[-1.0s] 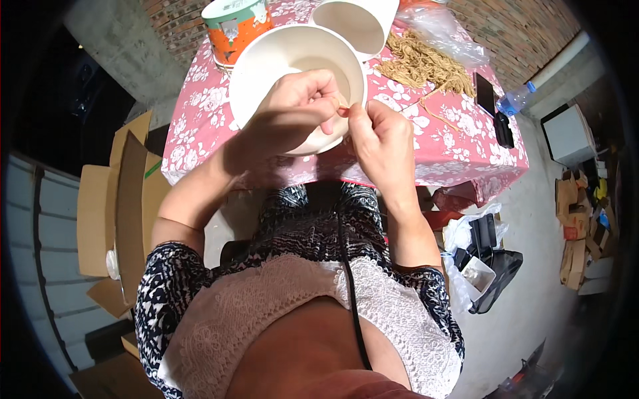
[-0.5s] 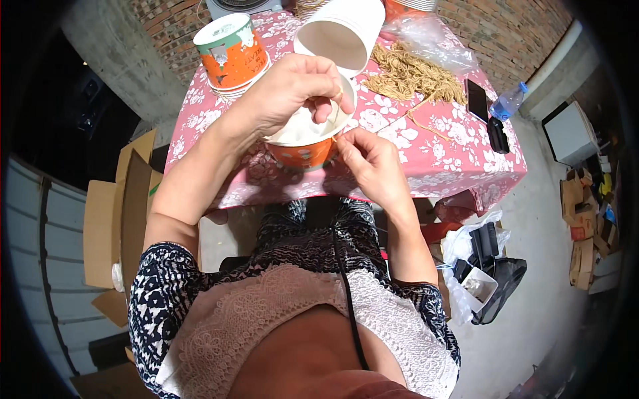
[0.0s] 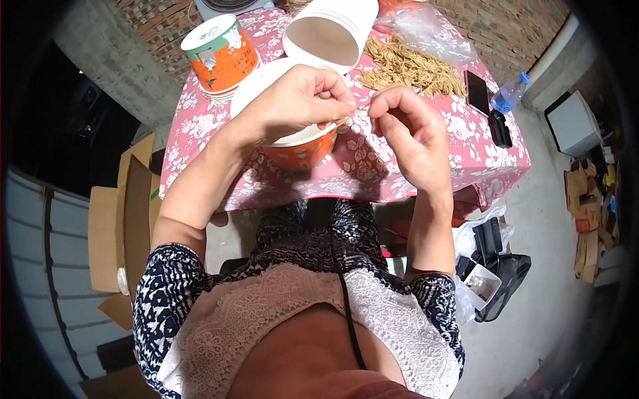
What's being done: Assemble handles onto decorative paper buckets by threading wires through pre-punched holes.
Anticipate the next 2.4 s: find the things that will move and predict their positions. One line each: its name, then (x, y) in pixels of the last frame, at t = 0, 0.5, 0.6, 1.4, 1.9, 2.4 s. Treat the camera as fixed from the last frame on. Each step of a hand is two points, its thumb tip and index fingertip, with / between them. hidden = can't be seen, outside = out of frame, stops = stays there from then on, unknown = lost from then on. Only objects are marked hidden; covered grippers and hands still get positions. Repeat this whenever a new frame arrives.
tan twine handle: (359, 108) (353, 91) (354, 91) (346, 100) stops
left hand: (351, 111)/(348, 111) (351, 104)/(345, 110) (350, 104)/(344, 110) (340, 109)/(339, 101) (337, 100)/(331, 98) (334, 94)/(331, 92)
right hand: (381, 114)/(372, 109) (369, 106)/(362, 98) (362, 108)/(359, 100) (349, 110)/(346, 103) (344, 107)/(340, 98) (350, 110)/(353, 107)

